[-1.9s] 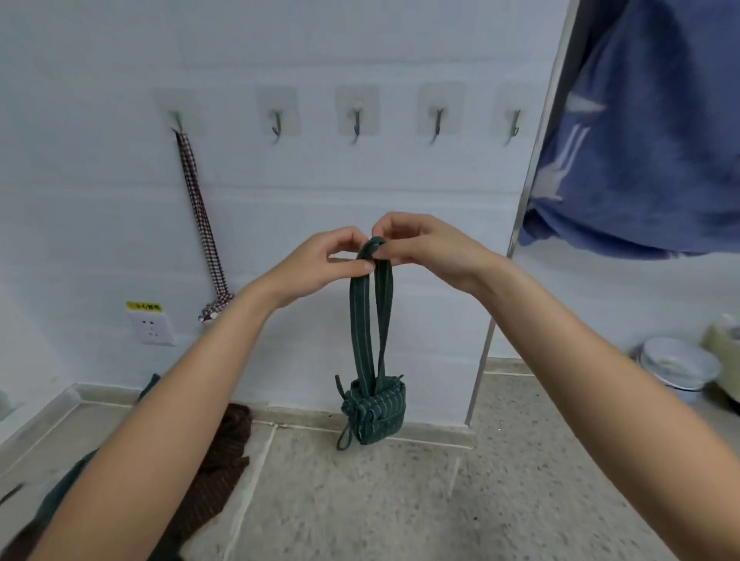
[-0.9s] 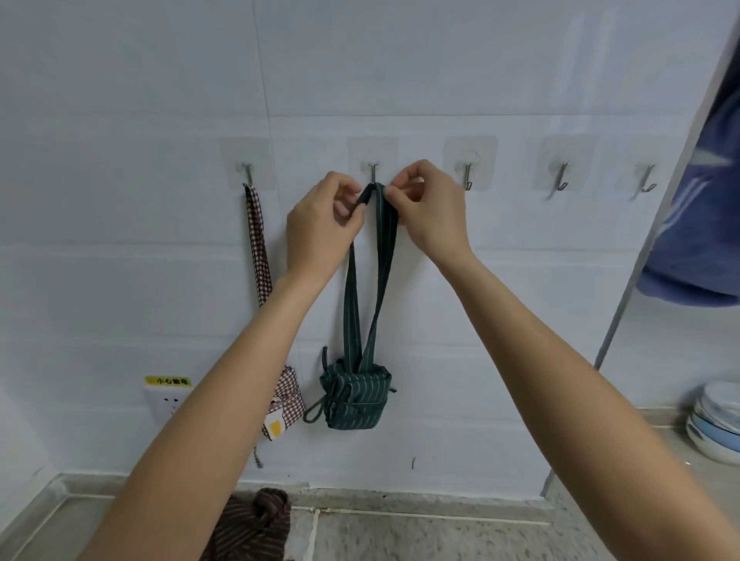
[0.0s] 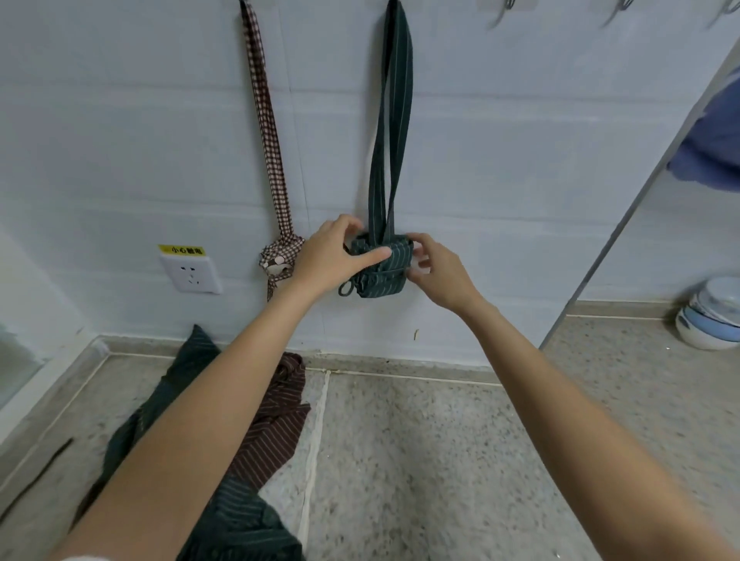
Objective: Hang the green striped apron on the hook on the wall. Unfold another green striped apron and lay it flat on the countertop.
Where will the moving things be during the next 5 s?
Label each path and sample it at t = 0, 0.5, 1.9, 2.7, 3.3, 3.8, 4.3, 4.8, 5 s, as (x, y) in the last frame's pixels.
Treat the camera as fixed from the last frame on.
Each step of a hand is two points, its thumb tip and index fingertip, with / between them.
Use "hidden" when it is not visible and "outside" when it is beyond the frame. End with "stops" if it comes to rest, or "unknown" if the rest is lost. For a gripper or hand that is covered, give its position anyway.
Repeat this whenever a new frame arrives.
green striped apron: (148, 419) (148, 419) (148, 419) (148, 419) (148, 419) (171, 472) (167, 556) outside hidden
left hand: (388, 251)/(364, 230) (367, 264)/(359, 252) (372, 278)/(369, 239) (253, 422)/(259, 409) (223, 511)/(138, 492) (177, 503)/(111, 493) outside unknown
right hand: (405, 268)/(404, 238) (395, 269)/(396, 254) (400, 275)/(406, 253) (331, 381)/(322, 379) (191, 456)/(138, 421) (160, 413)/(162, 402) (189, 509)/(162, 470) outside outside

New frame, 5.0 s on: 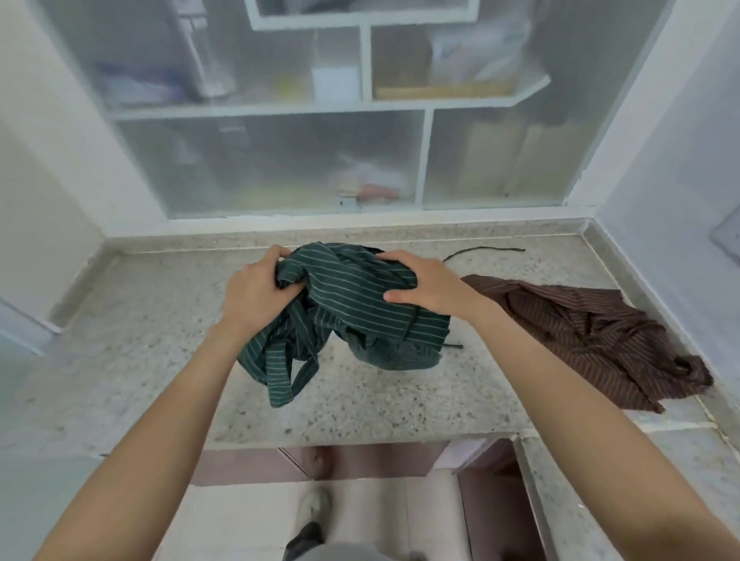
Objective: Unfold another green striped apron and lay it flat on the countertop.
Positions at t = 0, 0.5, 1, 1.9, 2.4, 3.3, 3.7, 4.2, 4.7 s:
green striped apron: (345, 298) (215, 241) (240, 325) (237, 339) (267, 330) (282, 320) (270, 347) (263, 331) (260, 303)
left hand: (305, 274)/(291, 253) (193, 264)/(187, 231) (206, 333)/(213, 326) (216, 328)/(220, 324) (254, 315)/(255, 300) (284, 322)/(299, 308) (275, 332)/(286, 321) (259, 283)/(260, 284) (241, 234)/(255, 223)
right hand: (381, 294)/(376, 255) (287, 230)/(264, 208) (308, 359)/(319, 362) (286, 343)/(293, 331) (325, 343)/(318, 310) (340, 365)/(316, 347) (336, 331)/(330, 325) (339, 269)/(346, 273) (352, 232)/(368, 228)

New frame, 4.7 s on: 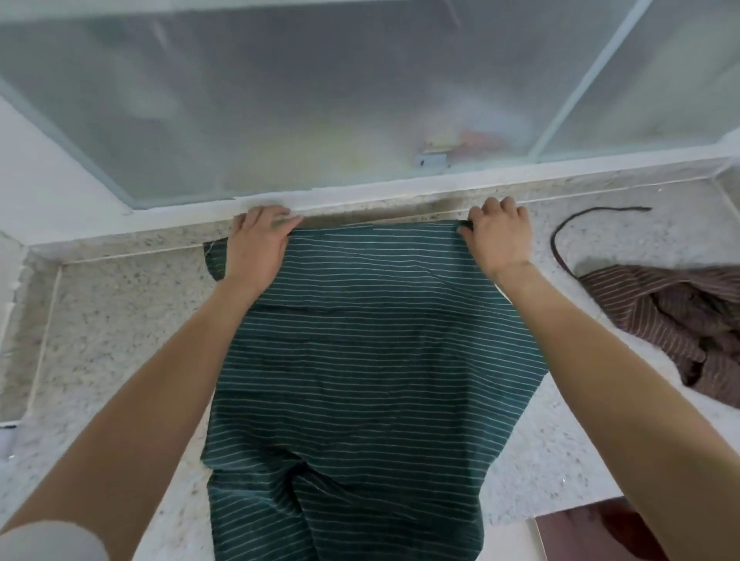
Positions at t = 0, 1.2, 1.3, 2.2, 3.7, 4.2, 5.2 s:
green striped apron: (364, 376) (335, 353) (345, 388) (305, 402) (421, 367) (420, 383) (383, 455)
left hand: (279, 235)/(296, 212) (389, 372)/(370, 336) (355, 336)/(350, 320) (302, 338)/(294, 298) (541, 356)/(534, 323) (351, 511)/(343, 501) outside
right hand: (463, 222)/(482, 212) (459, 338)/(477, 321) (421, 334)/(430, 305) (376, 341)/(379, 328) (559, 399)/(567, 356) (423, 540)/(411, 521) outside

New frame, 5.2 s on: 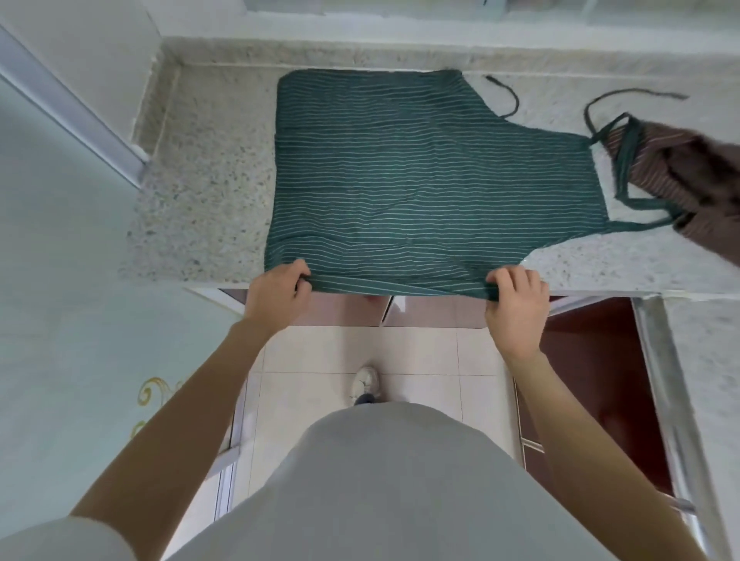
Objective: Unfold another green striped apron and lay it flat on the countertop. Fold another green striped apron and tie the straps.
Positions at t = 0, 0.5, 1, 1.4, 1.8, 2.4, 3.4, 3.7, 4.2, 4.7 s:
green striped apron: (416, 191) (422, 209) (425, 219) (405, 181) (391, 155) (388, 162) (384, 149) (376, 147) (381, 150) (392, 143)
left hand: (299, 277)/(302, 277) (301, 302)/(301, 299) (290, 287)/(284, 291) (276, 131)/(272, 134) (278, 71)/(274, 77) (289, 106)/(287, 110) (370, 145)/(355, 114) (360, 146)/(350, 112) (411, 156)/(405, 124) (456, 176)/(456, 150)
right hand: (504, 302)/(495, 282) (512, 338)/(491, 327) (519, 276)/(519, 277) (511, 96)/(510, 101) (459, 41)/(461, 50) (435, 88)/(443, 92) (387, 135)/(392, 117) (431, 136)/(441, 124) (495, 111)/(497, 115) (505, 166)/(501, 155)

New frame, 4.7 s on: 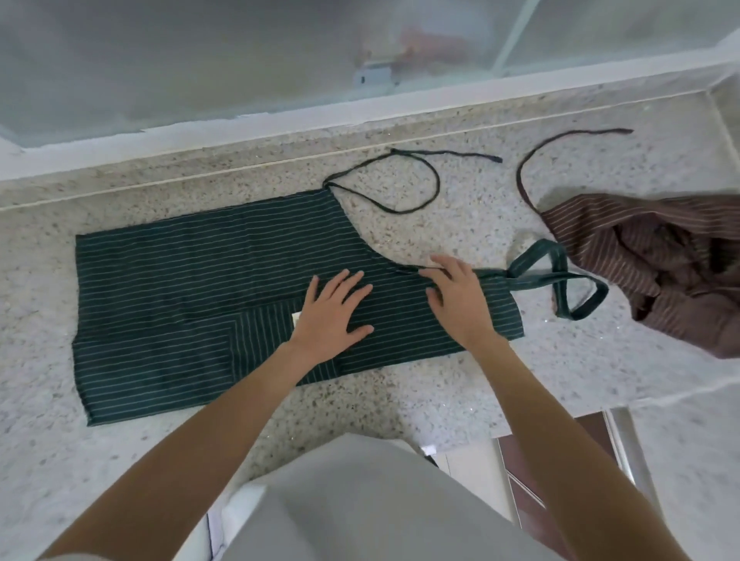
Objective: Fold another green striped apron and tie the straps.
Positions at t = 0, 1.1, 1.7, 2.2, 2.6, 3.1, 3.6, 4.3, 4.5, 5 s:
green striped apron: (283, 301) (309, 296) (270, 302) (244, 328) (240, 287) (240, 277) (230, 274) (239, 311) stops
left hand: (374, 323)/(369, 280) (363, 344)/(343, 315) (197, 397)/(195, 375) (141, 394)/(150, 381) (110, 293)/(107, 287) (115, 278)/(111, 277) (169, 265)/(165, 250) (229, 337)/(236, 297) (256, 323)/(250, 294) (307, 330)/(286, 272)
right hand: (433, 290)/(426, 275) (431, 317)/(424, 307) (302, 360)/(302, 360) (321, 356)/(320, 343) (287, 240)/(295, 231) (283, 218)/(298, 215) (289, 231)/(290, 206) (385, 277)/(394, 274) (416, 259)/(433, 248) (446, 276)/(454, 280)

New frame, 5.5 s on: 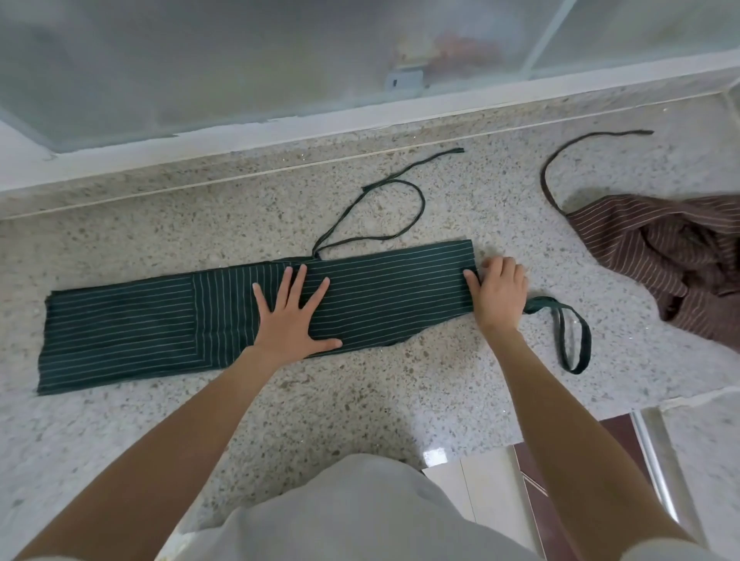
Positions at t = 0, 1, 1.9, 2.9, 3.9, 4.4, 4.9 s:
green striped apron: (272, 312) (273, 315) (325, 334) (407, 312) (439, 310) (440, 313) (444, 320)
left hand: (343, 340)/(326, 276) (124, 375)/(85, 355) (200, 334)/(193, 324) (340, 373)/(309, 359) (345, 374)/(357, 340) (333, 292)/(335, 263) (352, 289)/(343, 291)
right hand: (470, 268)/(491, 271) (239, 357)/(231, 334) (313, 385)/(306, 367) (439, 293)/(455, 281) (541, 290)/(551, 262) (526, 282)/(538, 279) (534, 279)/(542, 278)

